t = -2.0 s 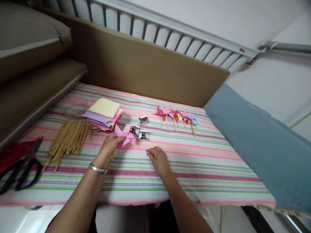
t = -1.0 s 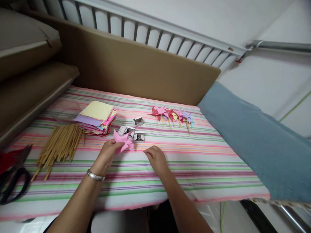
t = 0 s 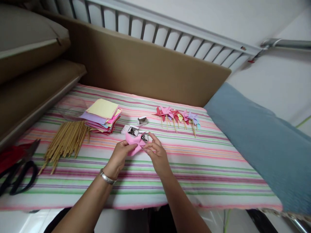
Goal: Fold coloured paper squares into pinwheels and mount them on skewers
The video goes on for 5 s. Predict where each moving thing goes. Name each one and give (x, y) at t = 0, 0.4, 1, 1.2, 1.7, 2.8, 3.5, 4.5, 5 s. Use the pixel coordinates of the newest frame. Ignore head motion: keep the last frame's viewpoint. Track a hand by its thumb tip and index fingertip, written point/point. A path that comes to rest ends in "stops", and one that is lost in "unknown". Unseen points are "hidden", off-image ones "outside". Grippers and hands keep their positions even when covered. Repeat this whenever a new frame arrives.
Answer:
pink paper pinwheel: (136, 143) (138, 145) (139, 146) (138, 146) (140, 146) (141, 148) (141, 149) (137, 145) (125, 159)
left hand: (139, 144)/(138, 143) (143, 147)/(144, 144) (143, 147)/(144, 145) (143, 147)/(143, 145) (144, 148)/(145, 145) (145, 149)/(145, 146) (146, 150)/(146, 147) (140, 145)/(139, 145) (121, 160)/(125, 155)
right hand: (145, 148)/(143, 149) (144, 150)/(142, 150) (145, 149)/(143, 149) (144, 150)/(142, 150) (145, 150)/(143, 149) (144, 150)/(145, 151) (145, 149)/(146, 150) (149, 144)/(149, 137) (119, 144)/(128, 151)

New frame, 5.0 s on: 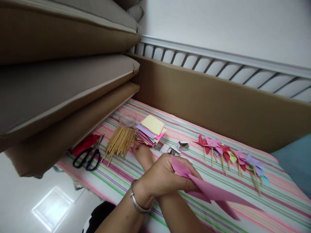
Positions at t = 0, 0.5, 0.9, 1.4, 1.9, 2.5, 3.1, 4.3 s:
pink paper pinwheel: (207, 188) (172, 152) (154, 134) (200, 177) (204, 180) (211, 183) (212, 182) (207, 175)
wooden skewer: hidden (156, 169) (154, 159) (206, 176) (207, 175) (202, 172) (204, 174) (199, 170)
left hand: (204, 187)/(203, 183) (174, 154)/(173, 148) (155, 135)/(150, 131) (194, 179)/(190, 177) (191, 178)/(192, 178) (198, 177)/(201, 177) (198, 175)/(200, 176) (193, 172)/(193, 172)
right hand: (171, 163)/(177, 174) (161, 173)/(166, 177) (155, 164)/(155, 164) (204, 172)/(198, 165) (204, 173)/(199, 167) (201, 174)/(197, 172) (200, 174)/(197, 174) (198, 174)/(195, 172)

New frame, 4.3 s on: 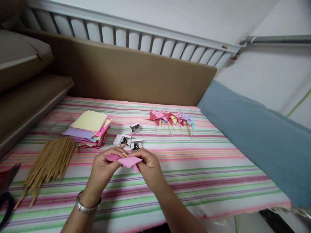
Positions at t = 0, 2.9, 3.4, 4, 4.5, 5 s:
pink paper pinwheel: (126, 161) (168, 115) stops
wooden skewer: (126, 155) (169, 129) stops
left hand: (126, 158)/(125, 159) (103, 196)/(103, 188) (66, 160)/(71, 153) (87, 131)/(90, 126) (93, 127)/(92, 124) (97, 130)/(93, 126)

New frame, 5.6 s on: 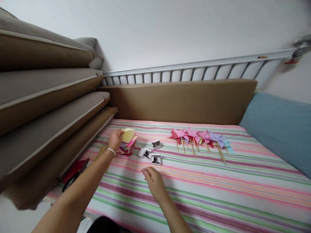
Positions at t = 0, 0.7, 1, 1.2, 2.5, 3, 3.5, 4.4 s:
pale yellow paper square: (128, 134) (158, 159) (155, 161) (153, 163) (145, 160) (152, 157) (149, 162) (149, 164)
left hand: (123, 133)/(125, 132) (152, 172)/(148, 157) (147, 162)/(151, 162) (149, 163)/(151, 162) (143, 159)/(143, 155) (147, 160)/(148, 158) (144, 160)/(147, 158) (147, 164)/(149, 164)
right hand: (144, 170)/(142, 175) (160, 159)/(159, 156) (155, 161)/(155, 159) (151, 163)/(151, 162) (149, 172)/(143, 167) (152, 164)/(152, 164) (154, 168)/(149, 167) (150, 168)/(150, 169)

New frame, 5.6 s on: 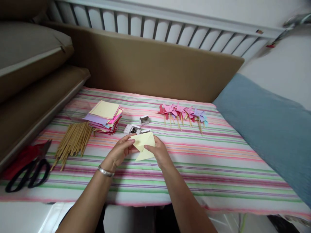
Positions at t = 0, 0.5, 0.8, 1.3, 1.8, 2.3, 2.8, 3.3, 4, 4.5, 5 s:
pale yellow paper square: (144, 145) (140, 141) (130, 138) (136, 140) (138, 142) (141, 146) (145, 151) (143, 143) (132, 141) (135, 142) (136, 142)
left hand: (137, 141)/(138, 136) (139, 142)/(139, 141) (129, 138)/(129, 136) (137, 142)/(136, 141) (141, 145)/(141, 145) (141, 150)/(140, 148) (142, 150)/(142, 151) (144, 145)/(143, 143) (132, 140)/(132, 139) (134, 142)/(135, 140) (137, 144)/(137, 141)
right hand: (145, 145)/(146, 136) (145, 142)/(149, 133) (141, 151)/(135, 144) (139, 147)/(138, 148) (142, 145)/(141, 147) (142, 148)/(145, 135) (144, 153)/(143, 143) (144, 143)/(146, 137) (141, 151)/(137, 150) stops

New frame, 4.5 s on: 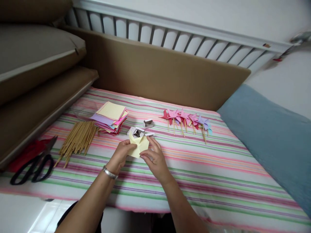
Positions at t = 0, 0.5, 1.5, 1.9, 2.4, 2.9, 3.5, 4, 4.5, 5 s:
pale yellow paper square: (138, 144) (140, 145) (142, 149) (145, 155) (145, 149) (135, 144) (138, 147) (140, 149) (141, 148) (135, 176)
left hand: (138, 145)/(139, 143) (140, 147)/(140, 144) (144, 152)/(145, 150) (147, 157)/(144, 156) (148, 149)/(149, 147) (135, 142)/(136, 141) (142, 147)/(142, 144) (146, 149)/(146, 147) (144, 149)/(145, 146) (137, 178)/(138, 172)
right hand: (142, 155)/(140, 155) (143, 153)/(141, 154) (145, 152)/(146, 144) (146, 155)/(146, 141) (147, 147)/(152, 139) (146, 155)/(141, 148) (144, 152)/(142, 152) (145, 150)/(145, 151) (148, 149)/(149, 144) (135, 178)/(136, 173)

